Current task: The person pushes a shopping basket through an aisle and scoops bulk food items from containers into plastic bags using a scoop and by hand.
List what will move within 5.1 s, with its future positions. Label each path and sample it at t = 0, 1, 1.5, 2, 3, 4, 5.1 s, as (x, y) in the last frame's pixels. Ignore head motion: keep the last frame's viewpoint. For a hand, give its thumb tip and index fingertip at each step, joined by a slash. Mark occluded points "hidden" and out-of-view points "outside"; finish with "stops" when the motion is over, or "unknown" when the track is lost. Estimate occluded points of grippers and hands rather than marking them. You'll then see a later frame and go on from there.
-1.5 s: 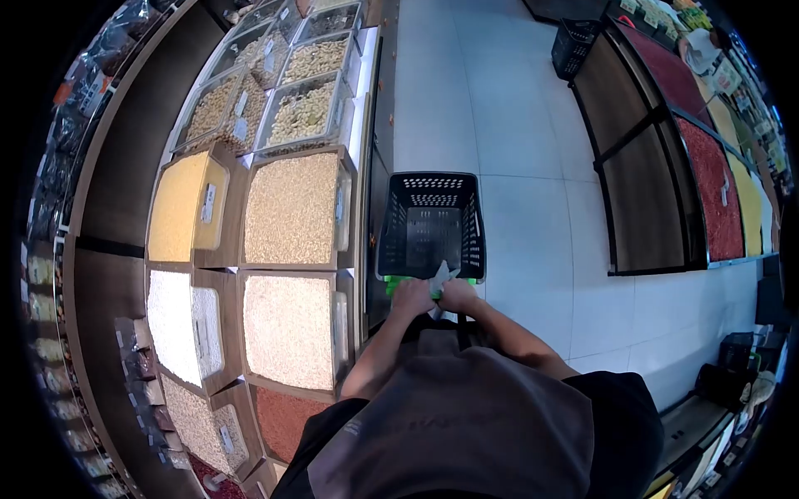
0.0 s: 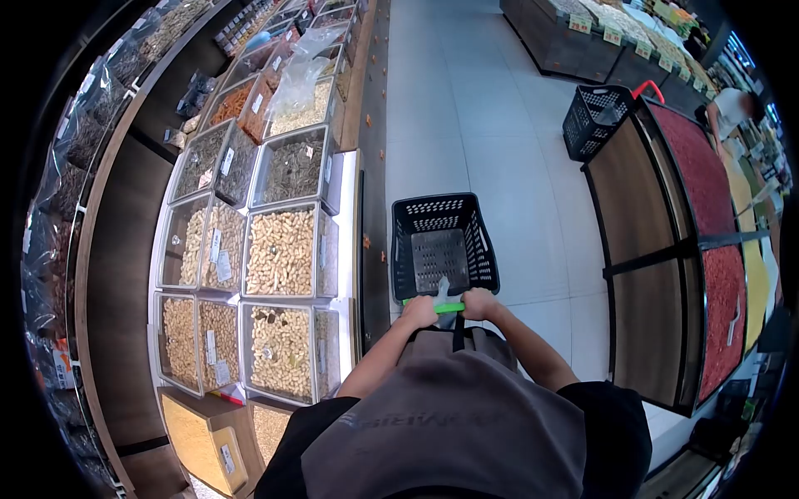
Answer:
black shopping basket with green handle: (443, 249) (430, 134) (435, 113) (436, 110) (441, 106) (408, 86) (406, 36)
small filled plastic bag: (443, 299) (410, 165) (418, 131) (434, 108) (446, 122) stops
left hand: (434, 314)/(434, 310) (413, 146)/(409, 159) (421, 114)/(420, 123) (445, 96)/(444, 102) (443, 140)/(440, 145) (429, 85)/(423, 98) (399, 48)/(395, 43)
right hand: (464, 312)/(468, 308) (435, 176)/(443, 179) (440, 151)/(448, 154) (437, 142)/(445, 144) (435, 140)/(439, 144) (445, 97)/(447, 98) (418, 47)/(421, 49)

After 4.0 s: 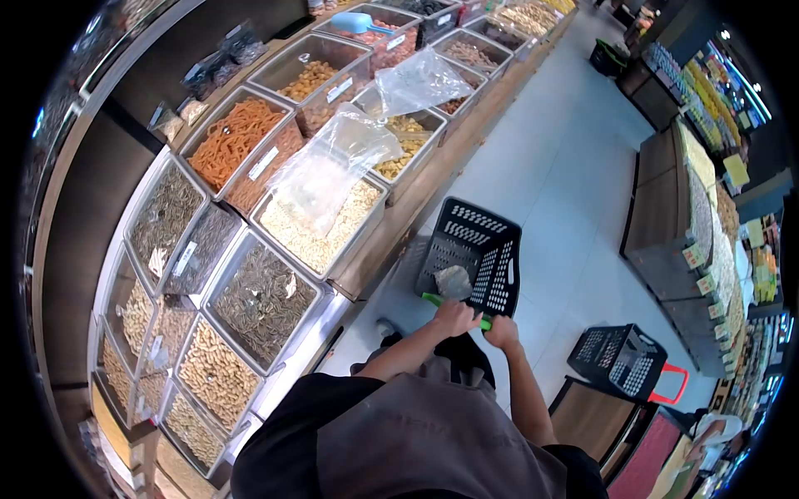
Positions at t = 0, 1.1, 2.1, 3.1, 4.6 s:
black shopping basket with green handle: (472, 256) (535, 170) (555, 121) (555, 91) (545, 52)
left hand: (482, 316)/(463, 320) (506, 203)/(510, 182) (524, 145)/(517, 148) (514, 90)/(507, 91) (396, 81)/(405, 91)
right hand: (488, 329)/(491, 328) (531, 210)/(532, 211) (558, 123)/(561, 128) (539, 68)/(539, 70) (469, 44)/(471, 45)

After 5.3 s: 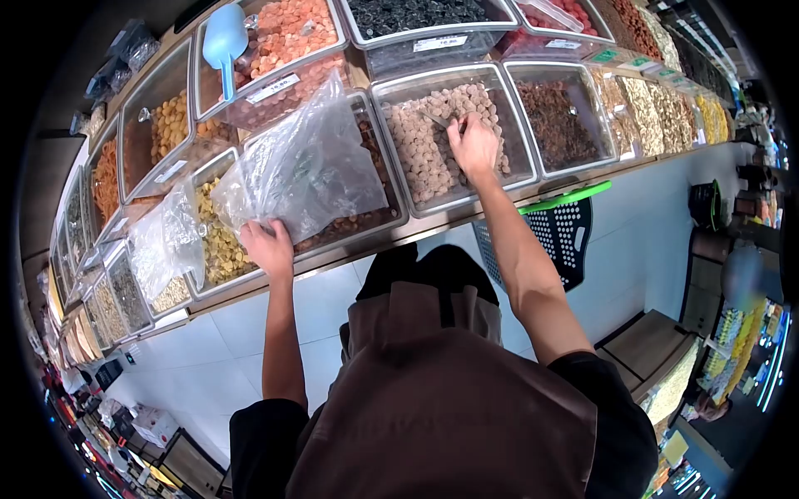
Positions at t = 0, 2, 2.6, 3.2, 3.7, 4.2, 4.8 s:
large clear plastic bag: (303, 168) (448, 128) (294, 172) (293, 211) (358, 176) (404, 159) (385, 169)
clear square bin lid with knob: (452, 135) (470, 115) (577, 113) (566, 120) stops
right hand: (454, 122)/(464, 123) (499, 119)/(508, 110) (594, 122)/(599, 117) (587, 123)/(590, 115) (584, 115)/(588, 107) (517, 160)/(516, 156) (490, 152)/(487, 139)

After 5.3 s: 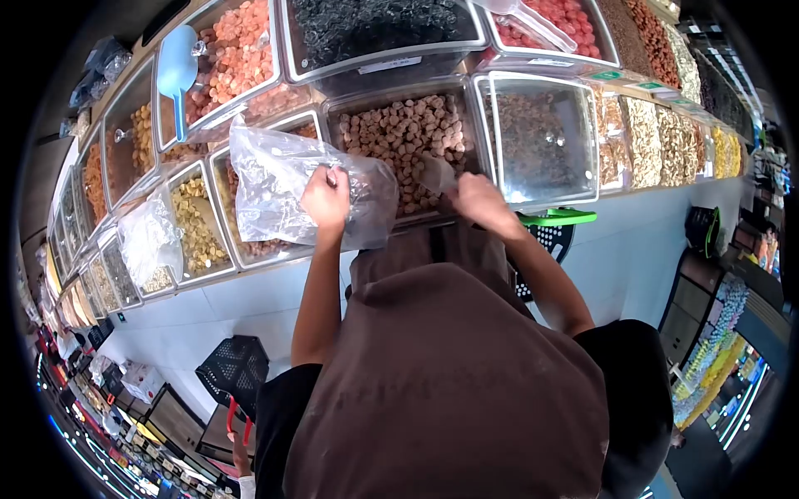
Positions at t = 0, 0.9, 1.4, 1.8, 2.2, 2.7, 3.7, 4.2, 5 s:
large clear plastic bag: (306, 185) (304, 186) (297, 195) (301, 194) (301, 193) (300, 191) (298, 192) (294, 191) (288, 190)
small clear plastic scoop: (437, 175) (433, 171) (430, 165) (407, 154) (399, 151) (399, 150) (410, 156) (404, 156) (401, 148)
left hand: (339, 168)/(333, 181) (326, 182)/(321, 189) (356, 210)/(345, 203) (365, 204)/(344, 191) (359, 204)/(341, 194) (357, 204)/(343, 197) (356, 207)/(342, 191) (357, 206)/(338, 188) (353, 209)/(333, 188)
right hand: (457, 193)/(464, 193) (427, 189)/(444, 195) (441, 187)/(444, 186) (422, 167)/(435, 163) (412, 165)/(417, 166) (409, 160)/(415, 164) (407, 170)/(427, 172) (404, 172)/(415, 170) (398, 161)/(411, 169)

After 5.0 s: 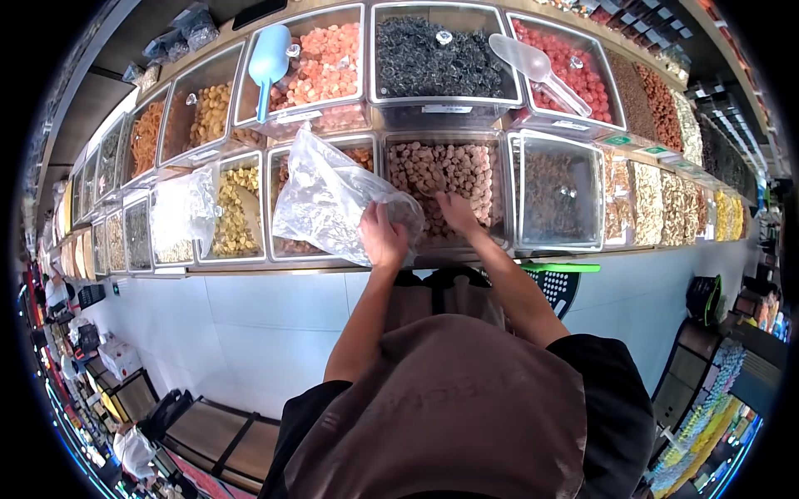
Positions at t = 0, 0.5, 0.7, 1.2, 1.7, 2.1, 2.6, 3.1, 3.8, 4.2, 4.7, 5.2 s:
large clear plastic bag: (337, 197) (353, 191) (356, 186) (330, 199) (345, 189) (344, 188) (346, 184) (346, 189) (356, 189) (325, 195) (344, 194) (343, 193)
small clear plastic scoop: (436, 187) (467, 184) (461, 185) (366, 180) (477, 216) (470, 216) (477, 186) (444, 177) (460, 185) (466, 190) (472, 197) (457, 205)
left hand: (393, 224)/(380, 201) (389, 182)/(392, 164) (395, 167)/(403, 150) (344, 178)/(343, 159) (384, 190)/(374, 175) (385, 185)/(374, 172) (386, 183)/(375, 170) (387, 187)/(378, 176) (384, 183)/(379, 182) (380, 174)/(375, 171) (392, 216)/(390, 212) (394, 209)/(389, 210)
right hand: (436, 193)/(444, 203) (493, 212)/(501, 233) (498, 211)/(508, 229) (385, 198)/(394, 184) (488, 229)/(499, 227) (483, 232)/(496, 231) (492, 210)/(493, 209) (451, 193)/(458, 206) (481, 217)/(481, 223) (388, 215)/(394, 208) (489, 230)/(493, 225) (471, 219)/(474, 225)

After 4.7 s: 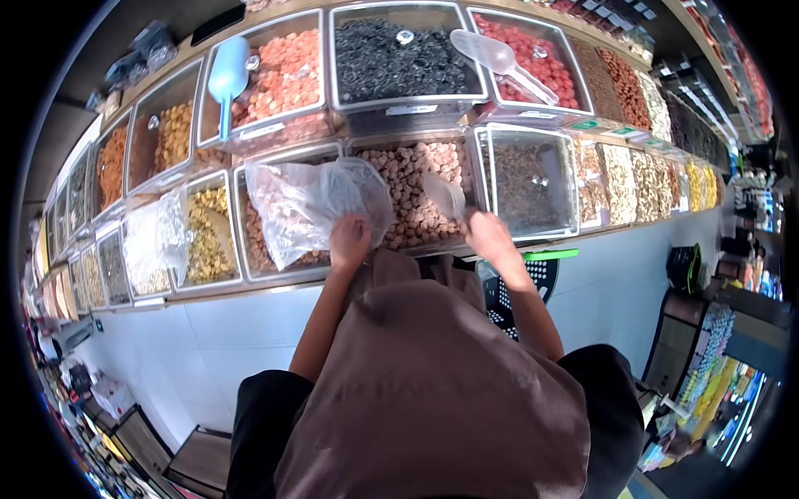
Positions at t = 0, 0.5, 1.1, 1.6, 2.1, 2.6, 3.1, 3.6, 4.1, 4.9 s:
small clear plastic scoop: (444, 196) (430, 205) (415, 198) (408, 189) (410, 192) (395, 192) (393, 191) (401, 190) (411, 188) (413, 180)
right hand: (464, 227)/(468, 222) (445, 218)/(449, 223) (425, 216)/(431, 215) (408, 204)/(421, 207) (406, 198)/(415, 209) (397, 192)/(401, 214) (396, 192)/(401, 214) (395, 193)/(396, 216) (420, 192)/(418, 214) (423, 192)/(421, 214)

